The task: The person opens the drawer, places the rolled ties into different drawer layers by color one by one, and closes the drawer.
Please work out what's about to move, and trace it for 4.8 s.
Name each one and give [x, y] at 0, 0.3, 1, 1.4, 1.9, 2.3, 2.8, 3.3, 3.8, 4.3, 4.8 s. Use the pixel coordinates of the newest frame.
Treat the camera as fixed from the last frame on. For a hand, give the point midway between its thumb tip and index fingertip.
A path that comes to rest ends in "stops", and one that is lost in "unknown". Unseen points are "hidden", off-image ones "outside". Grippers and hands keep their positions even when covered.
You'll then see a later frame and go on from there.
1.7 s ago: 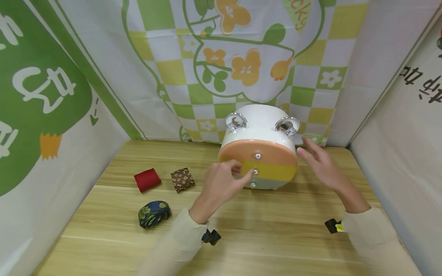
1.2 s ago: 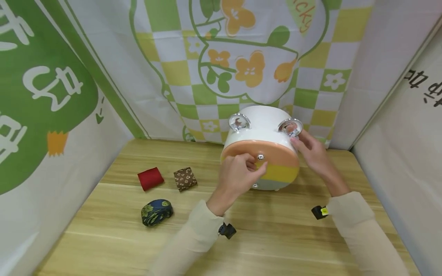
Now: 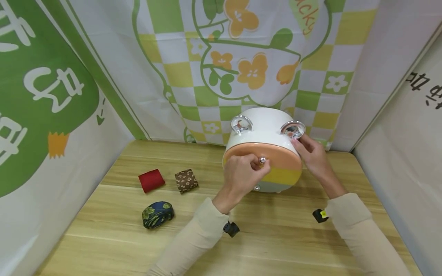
orange drawer: [263, 156] [263, 158] [264, 165] [264, 168] [263, 172] stops
left hand: [256, 165] [255, 168] [256, 179] [256, 185] [257, 192] [256, 194] [254, 200] [210, 206] [151, 184] [145, 179] [148, 179]

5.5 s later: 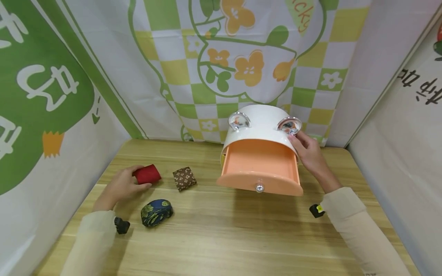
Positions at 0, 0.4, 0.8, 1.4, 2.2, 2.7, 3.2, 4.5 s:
red rolled tie: [147, 175] [144, 175] [151, 174] [193, 159] [247, 153] [255, 160] stops
left hand: [144, 175] [140, 175] [146, 173] [188, 158] [240, 155] [248, 161] [249, 163] [242, 199]

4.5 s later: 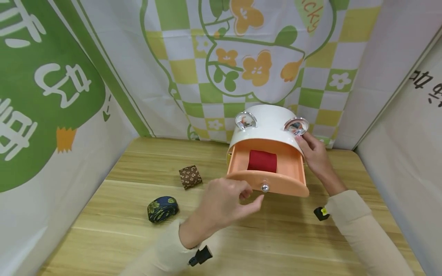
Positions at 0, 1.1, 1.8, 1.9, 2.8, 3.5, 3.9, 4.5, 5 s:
orange drawer: [267, 172] [267, 172] [266, 169] [266, 166] [267, 158] [267, 153] stops
left hand: [248, 197] [256, 195] [256, 187] [255, 184] [256, 168] [256, 162] [256, 164] [252, 177] [254, 176]

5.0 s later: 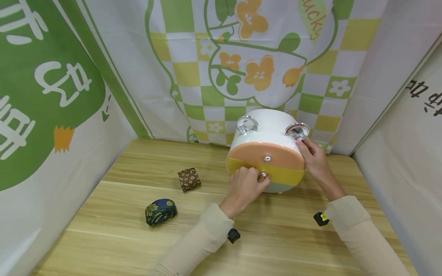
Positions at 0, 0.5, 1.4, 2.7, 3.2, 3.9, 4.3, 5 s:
yellow drawer: [265, 173] [266, 176] [267, 185] stops
left hand: [254, 179] [254, 183] [253, 200] [254, 212] [230, 214] [199, 182] [191, 167] [185, 173]

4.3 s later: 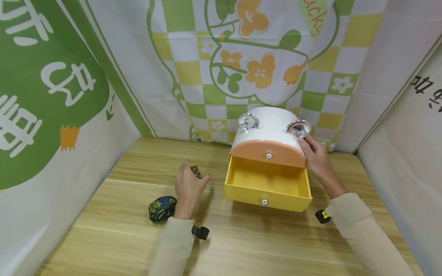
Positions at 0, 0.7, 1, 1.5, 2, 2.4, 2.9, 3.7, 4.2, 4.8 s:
brown patterned rolled tie: [195, 172] [193, 175] [192, 175] [193, 175] [196, 174] [199, 169] [201, 162] [220, 155] [245, 160] [257, 169]
left hand: [193, 165] [188, 171] [188, 172] [187, 173] [191, 171] [196, 167] [198, 162] [219, 156] [242, 163] [254, 173]

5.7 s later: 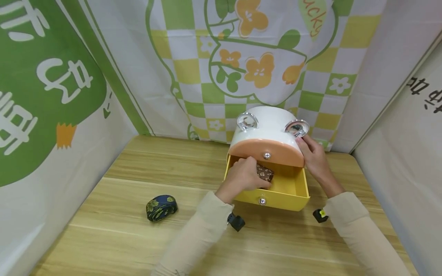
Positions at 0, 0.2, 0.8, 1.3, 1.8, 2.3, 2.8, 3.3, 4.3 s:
left hand: [257, 174] [258, 174] [255, 177] [258, 178] [254, 210] [252, 220] [254, 214] [254, 209] [253, 205]

